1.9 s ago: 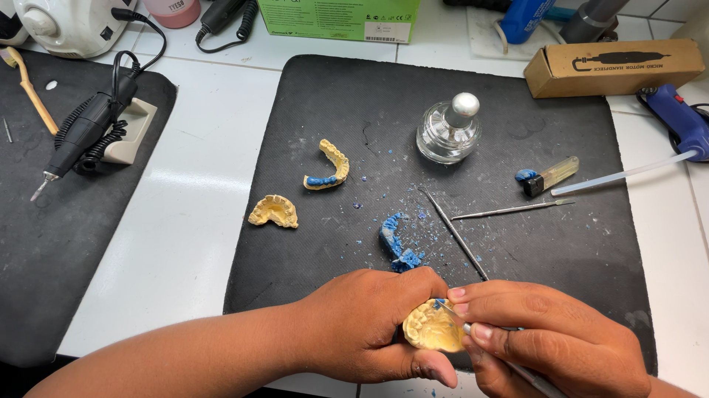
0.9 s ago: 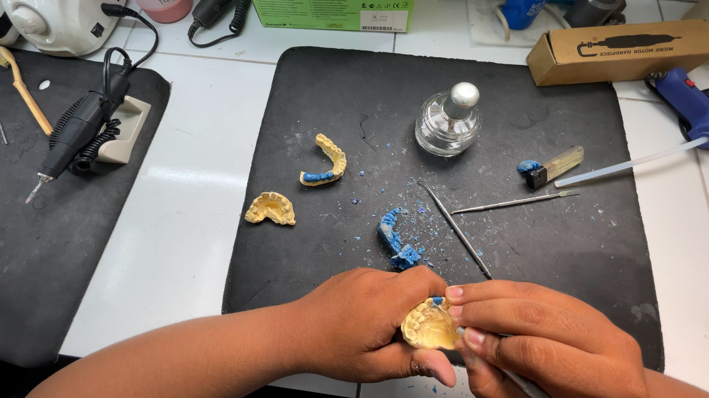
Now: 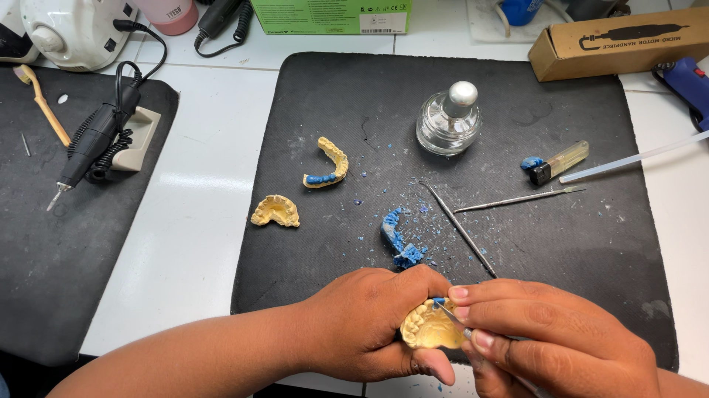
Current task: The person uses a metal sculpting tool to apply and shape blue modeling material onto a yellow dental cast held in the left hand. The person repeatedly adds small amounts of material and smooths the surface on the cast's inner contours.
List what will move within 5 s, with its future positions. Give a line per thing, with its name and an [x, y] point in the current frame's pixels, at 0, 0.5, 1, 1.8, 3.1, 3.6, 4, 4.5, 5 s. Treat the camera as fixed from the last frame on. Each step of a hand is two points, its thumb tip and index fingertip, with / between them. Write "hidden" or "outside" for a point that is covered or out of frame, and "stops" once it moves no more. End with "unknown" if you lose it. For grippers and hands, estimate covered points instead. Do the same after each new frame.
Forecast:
right hand: [464, 348]/[478, 333] [455, 350]/[477, 338] [452, 340]/[474, 333] [461, 345]/[492, 339] [462, 354]/[480, 335] [457, 350]/[489, 344] [454, 344]/[482, 341] [468, 344]/[492, 342] [461, 358]/[482, 341]

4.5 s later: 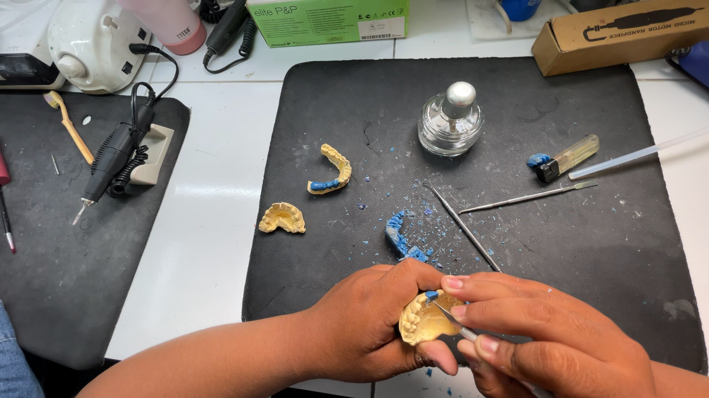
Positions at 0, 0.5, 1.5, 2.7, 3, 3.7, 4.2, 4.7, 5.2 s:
yellow dental cast with one blue wax tooth: [429, 317] [429, 318] [425, 274] [398, 249] [400, 260] [409, 275] [402, 289] [405, 298] [406, 299]
silver-handled sculpting knife: [513, 371] [503, 372] [558, 337] [557, 302] [562, 301] [548, 334] [511, 355] [484, 366] [482, 367]
left hand: [450, 373]/[437, 292] [448, 365]/[443, 290] [439, 306]/[435, 246] [417, 268]/[436, 217] [428, 290]/[425, 234] [438, 315]/[403, 259] [436, 310]/[420, 254] [435, 314]/[424, 270] [433, 313]/[424, 271]
right hand: [467, 344]/[490, 342] [461, 359]/[480, 341] [477, 304]/[498, 281] [491, 283]/[502, 270] [499, 284]/[507, 270] [487, 320]/[499, 305] [458, 339]/[473, 321] [431, 338]/[463, 332] [433, 342]/[461, 334]

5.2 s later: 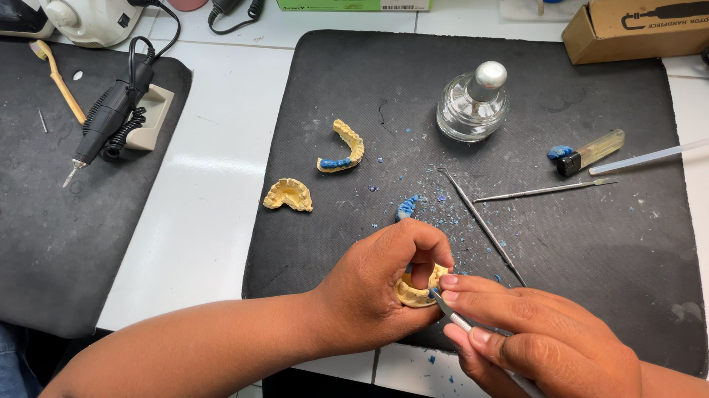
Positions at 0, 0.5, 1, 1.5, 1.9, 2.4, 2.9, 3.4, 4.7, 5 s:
silver-handled sculpting knife: [502, 364] [501, 363] [498, 366] [497, 367] [495, 364] [491, 360] [492, 359] [488, 360] [517, 375] [585, 362]
left hand: [448, 304]/[443, 260] [447, 306]/[443, 258] [447, 307]/[446, 260] [447, 314]/[444, 263] [448, 310]/[441, 264] [451, 306]/[438, 263] [448, 305]/[438, 264] [445, 303]/[435, 266] [459, 317]/[448, 253] [451, 317]/[446, 249]
right hand: [448, 334]/[482, 329] [447, 333]/[487, 334] [448, 337]/[484, 334] [447, 339]/[485, 340] [445, 338]/[486, 343] [445, 328]/[487, 344] [446, 326]/[483, 337] [443, 325]/[481, 339] [451, 330]/[486, 338] [507, 323]/[544, 342]

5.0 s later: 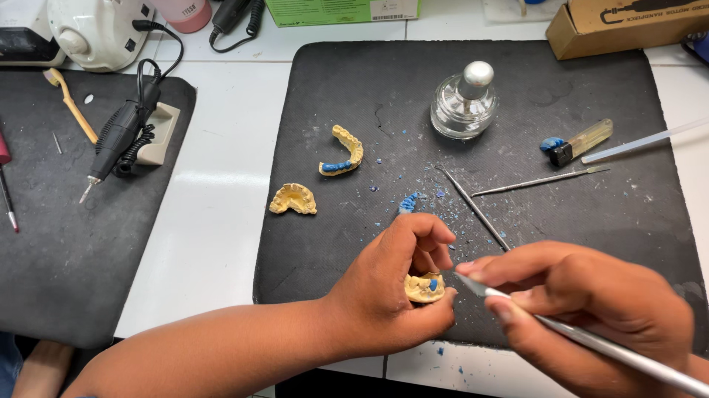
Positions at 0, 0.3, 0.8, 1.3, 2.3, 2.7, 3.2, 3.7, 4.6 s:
yellow dental cast with one blue wax tooth: [424, 287] [421, 291] [420, 292] [419, 293] [403, 248] [415, 255] [425, 265] [435, 274] [429, 277]
silver-handled sculpting knife: [576, 334] [535, 347] [521, 348] [514, 348] [545, 256] [561, 291] [575, 312] [584, 298] [566, 293]
left hand: [450, 305]/[442, 239] [453, 316]/[444, 238] [458, 322]/[446, 244] [458, 323]/[446, 246] [423, 271]/[426, 234] [435, 284]/[438, 233] [452, 295]/[436, 261] [452, 303]/[445, 263] [445, 313]/[442, 269]
right hand: [502, 304]/[537, 318] [476, 322]/[516, 325] [460, 326]/[494, 325] [458, 330]/[501, 328] [515, 241]/[511, 227] [498, 278]/[501, 255] [501, 295]/[508, 281] [505, 292]/[517, 285] [493, 290]/[505, 286]

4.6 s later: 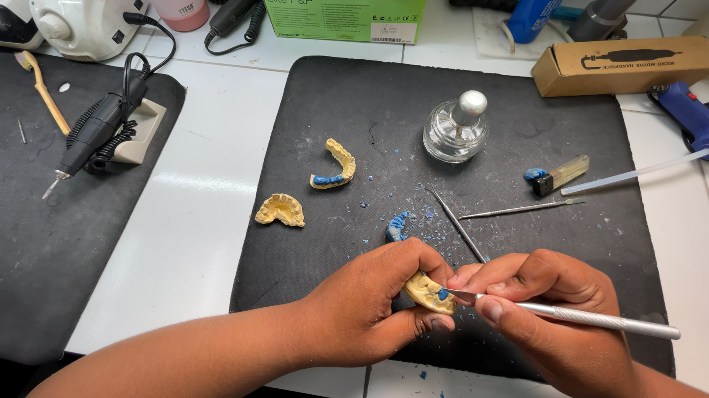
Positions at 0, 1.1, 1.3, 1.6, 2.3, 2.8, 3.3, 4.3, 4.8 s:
yellow dental cast with one blue wax tooth: [430, 293] [429, 295] [430, 295] [429, 296] [426, 296] [411, 291] [414, 306] [406, 300] [403, 298]
silver-handled sculpting knife: [563, 313] [564, 316] [565, 316] [564, 316] [555, 321] [541, 298] [517, 304] [520, 275] [517, 274]
left hand: [445, 330]/[442, 285] [443, 331]/[439, 285] [442, 333]/[440, 288] [443, 334]/[438, 287] [441, 334]/[433, 284] [426, 330]/[427, 284] [422, 347]/[459, 265] [419, 340]/[446, 257] [420, 339]/[443, 254]
right hand: [490, 308]/[503, 305] [490, 308]/[504, 308] [493, 308]/[505, 307] [490, 308]/[504, 308] [485, 309]/[494, 314] [495, 278]/[503, 276] [476, 274]/[492, 252] [505, 248]/[497, 259] [512, 285]/[498, 267]

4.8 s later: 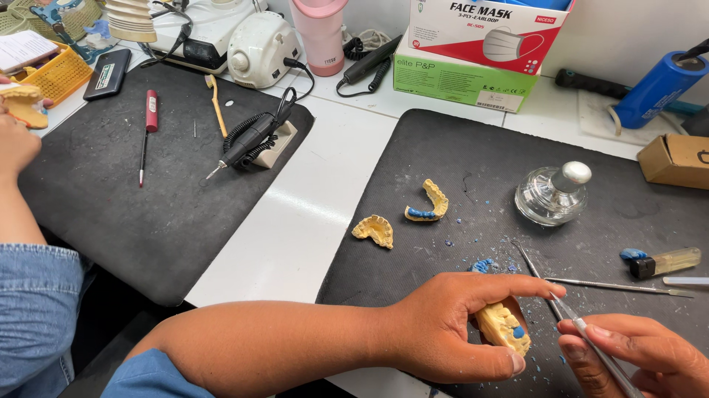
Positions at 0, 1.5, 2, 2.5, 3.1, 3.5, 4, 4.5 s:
yellow dental cast with one blue wax tooth: [503, 328] [520, 348] [522, 352] [533, 335] [527, 370] [534, 388] [537, 393] [538, 393]
silver-handled sculpting knife: [605, 357] outside outside outside outside outside outside outside
left hand: [518, 369]/[549, 299] [566, 381]/[566, 339] [552, 373]/[567, 344] [560, 358]/[552, 334] [550, 395]/[568, 355] outside/[570, 380] outside/[568, 385] outside/[568, 384]
right hand: [597, 369]/[583, 344] outside outside [704, 368]/[697, 350] outside outside outside outside

